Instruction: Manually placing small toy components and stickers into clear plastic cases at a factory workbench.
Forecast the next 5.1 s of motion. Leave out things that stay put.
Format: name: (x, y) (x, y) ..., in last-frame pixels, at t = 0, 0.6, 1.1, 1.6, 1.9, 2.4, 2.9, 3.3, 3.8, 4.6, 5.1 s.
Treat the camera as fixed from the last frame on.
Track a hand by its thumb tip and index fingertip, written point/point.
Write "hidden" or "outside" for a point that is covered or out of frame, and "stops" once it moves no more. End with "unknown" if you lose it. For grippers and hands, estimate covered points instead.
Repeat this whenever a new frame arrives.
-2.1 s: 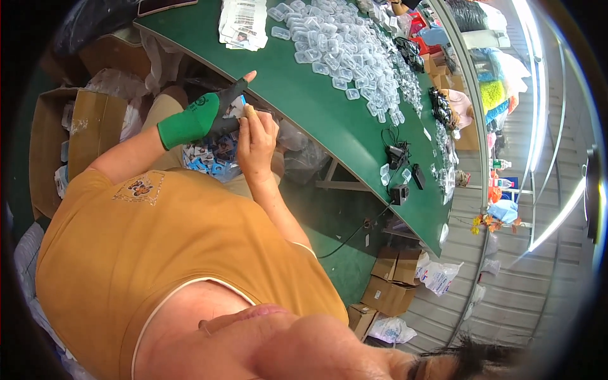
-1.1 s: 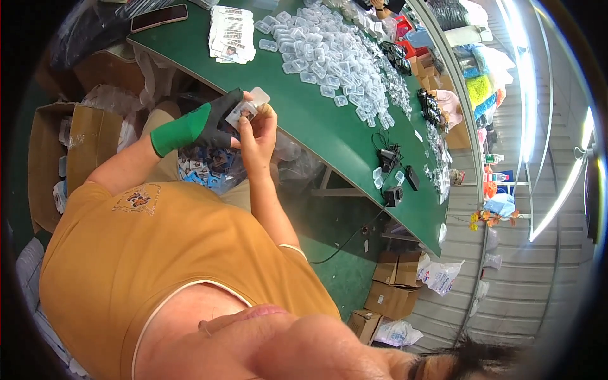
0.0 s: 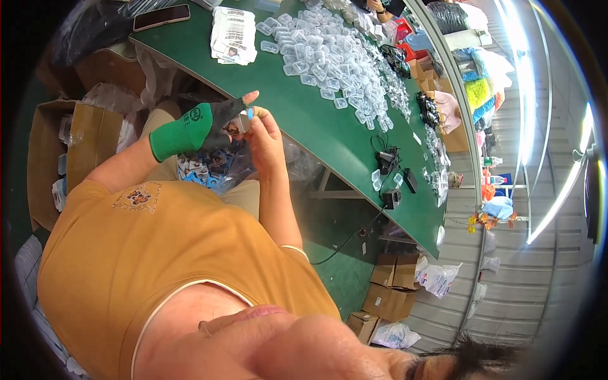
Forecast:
small printed carton: (234, 52) (234, 52) (234, 52) (251, 67) (251, 104) (229, 97) (226, 97) (244, 107) (238, 118) (237, 123) (239, 123)
clear plastic case: hidden hidden hidden hidden hidden hidden (306, 68) (261, 104) hidden hidden hidden
left hand: (225, 134)/(255, 90) (234, 131)/(241, 82) (225, 72)/(233, 44) (226, 70)/(245, 60) (234, 112)/(250, 87) (227, 114)/(230, 96) (223, 116)/(231, 84) (237, 123)/(246, 92) (231, 131)/(242, 104) (231, 134)/(255, 93) (238, 134)/(259, 94)
right hand: (253, 115)/(247, 111) (241, 128)/(243, 115) (265, 124)/(264, 115) (267, 113)/(262, 105) (254, 111)/(248, 110) (279, 87)/(283, 82) (297, 69)/(310, 61) (257, 110)/(259, 103) (273, 111)/(261, 103) (250, 118)/(249, 118) (252, 119)/(249, 120)

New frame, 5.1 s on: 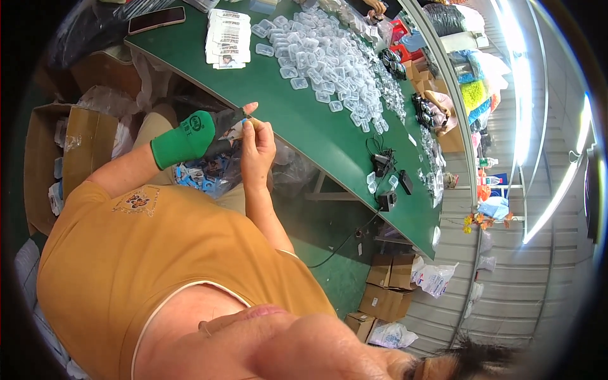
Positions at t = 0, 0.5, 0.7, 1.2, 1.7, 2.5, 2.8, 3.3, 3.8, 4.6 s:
small printed carton: (235, 129) (237, 125) (232, 130) (232, 132) (249, 112) (238, 126) (231, 125) (227, 131) hidden hidden
small printed carton: (228, 59) (228, 59) (228, 59) (228, 59) (228, 59) (228, 59) (228, 59) (228, 59) (230, 58) (237, 72)
left hand: (233, 139)/(254, 99) (235, 139)/(255, 89) (231, 139)/(254, 101) (232, 143)/(261, 98) (234, 135)/(248, 92) (227, 138)/(252, 97) (228, 132)/(247, 88) (227, 135)/(245, 89) (218, 63)/(226, 40) (219, 76)/(217, 68)
right hand: (247, 123)/(244, 124) (250, 132)/(252, 122) (240, 137)/(244, 124) (242, 127)/(245, 113) (245, 126)/(265, 104) (257, 117)/(247, 112) (240, 128)/(240, 118) (259, 131)/(260, 122) (254, 132)/(252, 124) (263, 119)/(269, 109)

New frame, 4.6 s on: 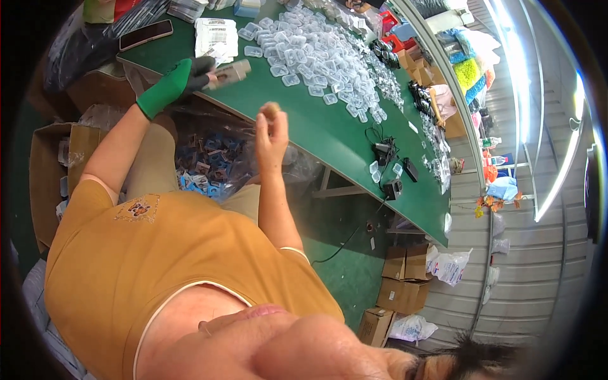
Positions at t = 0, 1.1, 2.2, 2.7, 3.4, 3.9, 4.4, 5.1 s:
small printed carton: (228, 74) (226, 122) (236, 122) (230, 130) (227, 131) (225, 131) (226, 133) (235, 122)
left hand: (211, 80)/(209, 72) (223, 140)/(225, 112) (230, 138)/(235, 109) (227, 145)/(234, 119) (225, 144)/(239, 100) (224, 147)/(236, 95) (225, 142)/(244, 95) (223, 140)/(238, 107)
right hand: (258, 116)/(262, 105) (282, 88)/(288, 83) (255, 126)/(258, 116) (240, 130)/(243, 118) (239, 128)/(237, 122) (238, 137)/(238, 128) (231, 130)/(231, 122) (235, 129)/(245, 108)

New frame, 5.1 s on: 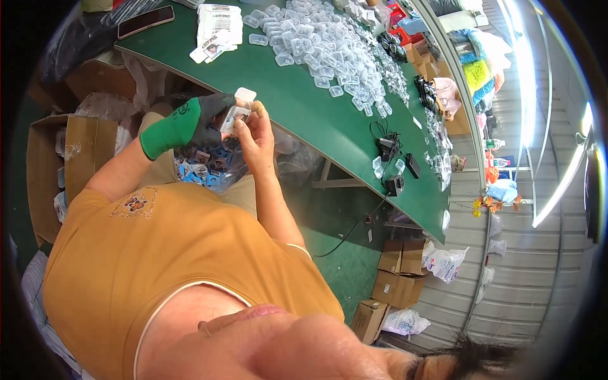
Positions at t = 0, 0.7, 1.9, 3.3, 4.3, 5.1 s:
small printed carton: (237, 116) (228, 124) (225, 131) (221, 149) hidden hidden
small printed carton: (207, 50) (207, 50) (207, 50) (207, 50) (207, 50) (224, 123)
left hand: (224, 134)/(240, 99) (219, 135)/(242, 93) (221, 140)/(237, 91) (223, 160)/(239, 108) (203, 103)/(212, 72) (214, 138)/(224, 106)
right hand: (236, 122)/(247, 101) (238, 115)/(233, 111) (236, 128)/(234, 119) (234, 149)/(234, 144) (250, 163)/(245, 162) (232, 122)/(229, 116)

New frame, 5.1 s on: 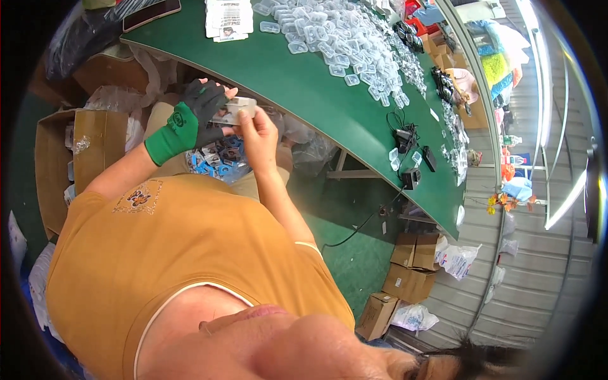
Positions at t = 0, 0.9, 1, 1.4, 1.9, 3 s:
small printed carton: (235, 111) (250, 56) (249, 57) (247, 57) (234, 87) (252, 110)
clear plastic case: (270, 27) (270, 27) (270, 27) (271, 73) (270, 83) hidden
bunch of clear plastic cases: (275, 7) (277, 9) (274, 16) (295, 48) (297, 52) (297, 52)
left hand: (225, 127)/(235, 95) (246, 73)/(247, 51) (244, 73)/(244, 50) (242, 71)/(243, 47) (235, 100)/(233, 70) (252, 129)/(253, 94)
right hand: (243, 111)/(240, 105) (265, 1)/outside (261, 10)/(269, 3) (289, 56)/(292, 42) (261, 105)/(262, 88) (276, 120)/(281, 112)

